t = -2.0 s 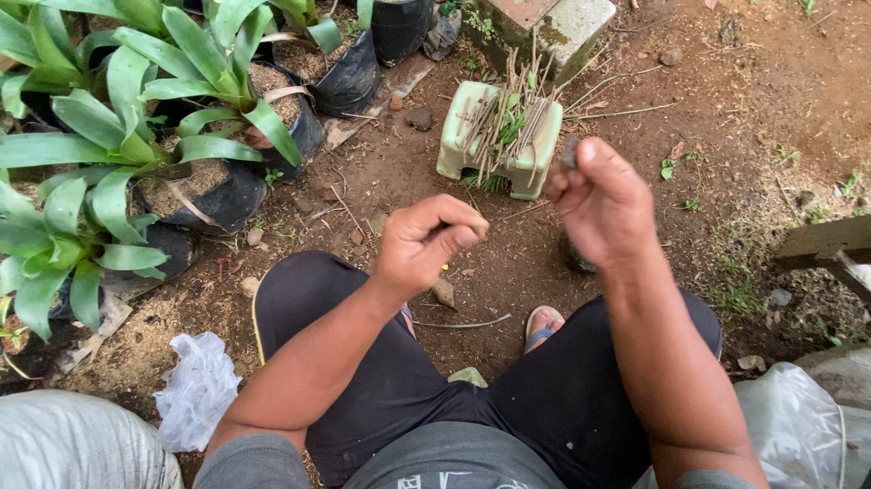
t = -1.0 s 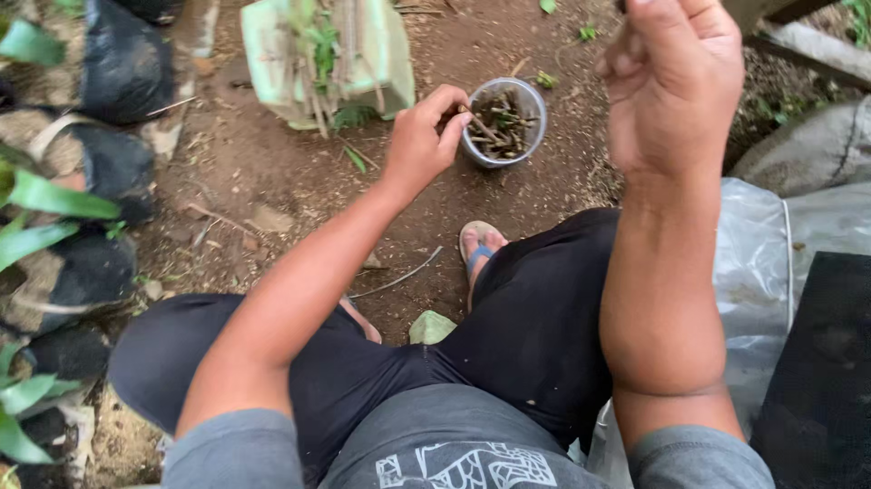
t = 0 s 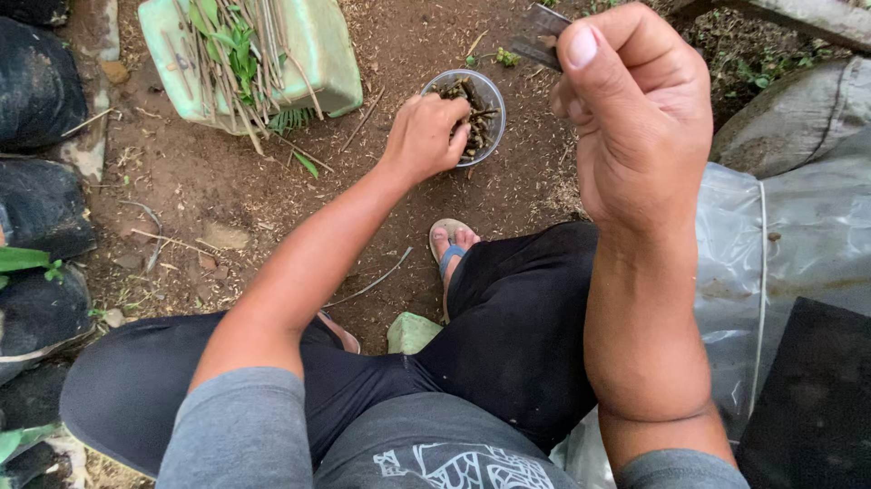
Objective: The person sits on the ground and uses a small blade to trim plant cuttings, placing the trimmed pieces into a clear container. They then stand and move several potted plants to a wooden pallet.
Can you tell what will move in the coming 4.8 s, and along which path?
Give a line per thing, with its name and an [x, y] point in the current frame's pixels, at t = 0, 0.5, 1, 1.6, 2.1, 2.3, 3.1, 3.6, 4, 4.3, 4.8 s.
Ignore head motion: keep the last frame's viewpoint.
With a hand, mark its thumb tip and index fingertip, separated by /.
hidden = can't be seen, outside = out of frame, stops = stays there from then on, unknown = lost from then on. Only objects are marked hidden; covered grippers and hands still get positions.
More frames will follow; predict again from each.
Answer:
small razor blade: [540, 34] [494, 47] [475, 46] [436, 43] [371, 59] [349, 75] [326, 77] [298, 108] [220, 207] [216, 228] [238, 231]
short stem cutting: hidden hidden hidden hidden hidden hidden hidden hidden [202, 202] [208, 225] [202, 240]
left hand: [464, 127]/[458, 120] [460, 142]/[455, 148] [453, 161]/[450, 154] [458, 136]/[452, 138] [202, 123]/[198, 125] [179, 102]/[180, 101] [169, 39]/[164, 37] [169, 47]/[154, 36] [205, 221]/[222, 190] [227, 241]/[236, 229] [221, 260]/[215, 227]
right hand: [585, 36]/[577, 66] [540, 42]/[534, 76] [517, 49]/[516, 81] [471, 41]/[479, 67] [399, 60]/[414, 79] [373, 73]/[387, 85] [345, 75]/[355, 82] [319, 105]/[329, 110] [252, 216]/[264, 210] [248, 236]/[266, 224] [259, 236]/[282, 218]

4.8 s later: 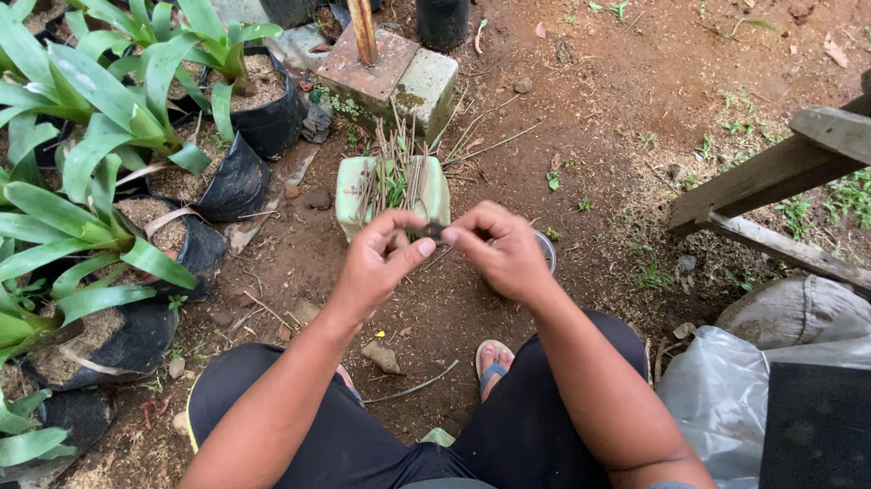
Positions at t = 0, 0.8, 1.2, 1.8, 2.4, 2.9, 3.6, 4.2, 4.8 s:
small razor blade: [435, 234] [464, 210] [454, 223] [432, 251] [435, 255] [438, 255] [429, 260] [436, 258] [495, 198]
short stem cutting: [416, 234] [401, 214] [414, 217] [431, 238] [431, 243] [414, 244] [426, 248] [427, 246] [405, 238]
left hand: [424, 245]/[422, 231] [401, 222]/[409, 227] [407, 227]/[417, 212] [428, 251]/[437, 231] [424, 253]/[432, 236] [411, 251]/[412, 235] [415, 255]/[421, 241] [418, 254]/[421, 240] [395, 244]/[396, 232]
right hand: [450, 235]/[457, 235] [485, 215]/[481, 218] [475, 225]/[472, 230] [453, 247]/[455, 261] [455, 250]/[456, 260] [458, 253]/[460, 265] [447, 254]/[452, 266] [457, 248]/[457, 255] [517, 200]/[517, 203]

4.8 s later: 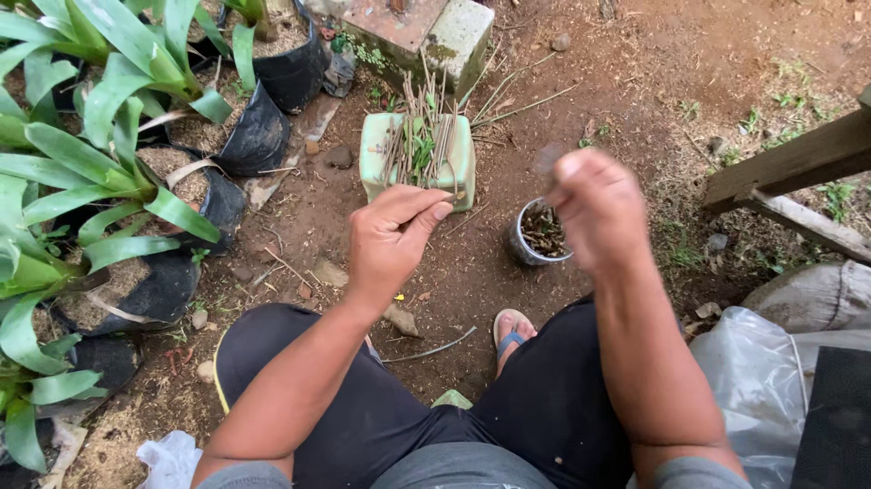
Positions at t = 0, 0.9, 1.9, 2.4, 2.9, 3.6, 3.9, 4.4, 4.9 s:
small razor blade: [548, 160] [563, 148] [488, 224] [707, 140] [735, 148] [721, 130] [711, 124] [626, 96] [684, 224]
short stem cutting: [453, 198] [453, 203] [482, 213] [498, 228] [568, 211] hidden hidden hidden hidden
left hand: [442, 204]/[444, 191] [449, 212]/[449, 198] [475, 222]/[478, 211] [485, 232]/[499, 221] [559, 211]/[555, 212] [573, 217]/[563, 219] [559, 222]/[553, 220] [527, 170]/[508, 179] [539, 318]/[544, 322]
right hand: [574, 163]/[573, 167] [578, 153]/[581, 161] [514, 214]/[515, 221] [725, 145]/[718, 157] [744, 153]/[737, 162] [725, 144]/[715, 160] [703, 150]/[693, 157] [621, 122]/[613, 131] [671, 241]/[660, 249]

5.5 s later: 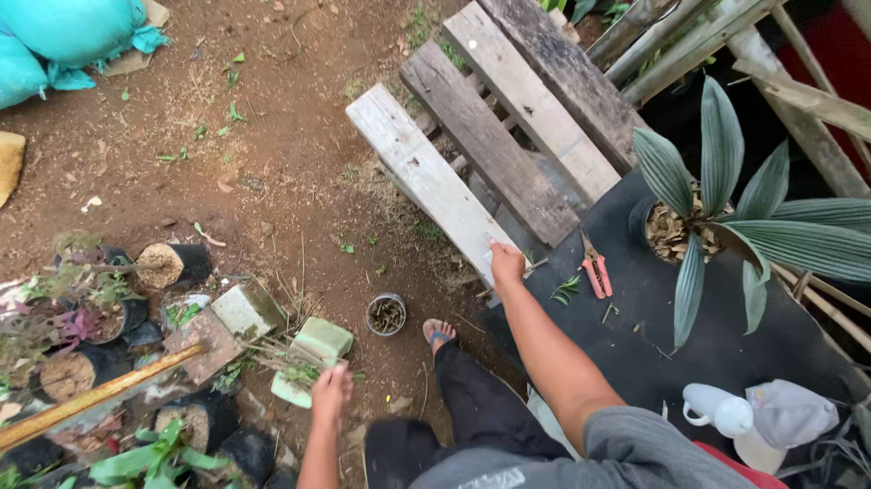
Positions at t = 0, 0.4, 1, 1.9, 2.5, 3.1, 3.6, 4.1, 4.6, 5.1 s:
left hand: [345, 360]/[354, 359] [367, 307]/[377, 305] [247, 129]/[257, 141] outside outside outside outside outside outside outside
right hand: [491, 237]/[490, 246] [499, 247]/[511, 253] [360, 144]/[369, 143] outside outside outside outside outside outside outside

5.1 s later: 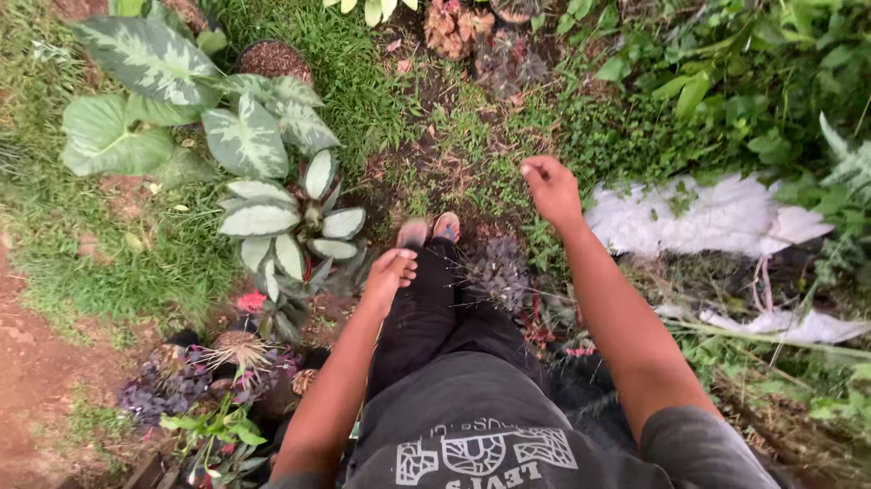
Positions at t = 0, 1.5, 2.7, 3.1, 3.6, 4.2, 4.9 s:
potted orange-pink begonia: [456, 27] [456, 27] [456, 27] [460, 29] [448, 34] [414, 161] [370, 358]
potted dark-leaved begonia: [509, 64] [509, 64] [509, 64] [504, 67] [494, 67] [501, 141] [411, 314]
potted dark-leaved begonia: hidden [537, 16] [537, 16] [533, 17] [525, 14] [499, 66] [350, 187]
left hand: [405, 253]/[414, 256] [456, 87]/[457, 87] [447, 72]/[444, 67] [451, 74]/[443, 71] [441, 81]/[444, 83] [428, 209]/[435, 207] [429, 358]/[433, 351]
right hand: [527, 168]/[527, 163] [522, 50]/[532, 25] [526, 53]/[524, 43] [525, 58]/[525, 40] [522, 51]/[522, 42] [529, 108]/[523, 100] [420, 219]/[405, 208]

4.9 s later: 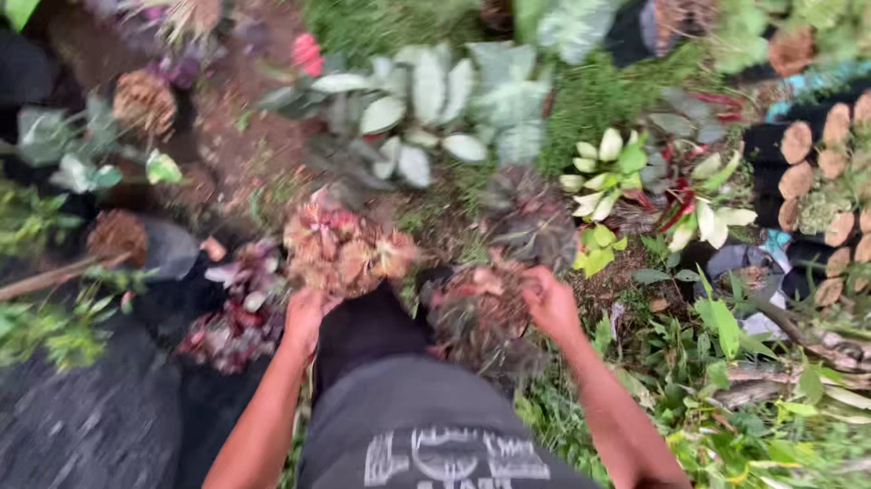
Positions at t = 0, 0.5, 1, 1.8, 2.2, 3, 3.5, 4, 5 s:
potted orange-pink begonia: [346, 246] [157, 235] [89, 230] outside outside outside hidden hidden outside
potted dark-leaved begonia: [483, 321] [372, 203] [283, 64] outside outside hidden hidden hidden hidden
potted dark-leaved begonia: [527, 217] [436, 75] outside outside outside hidden hidden hidden hidden
left hand: [322, 293]/[330, 296] [134, 284]/[147, 281] [87, 277]/[98, 273] outside outside outside unknown
right hand: [522, 290]/[526, 274] [417, 171]/[421, 155] outside outside outside unknown

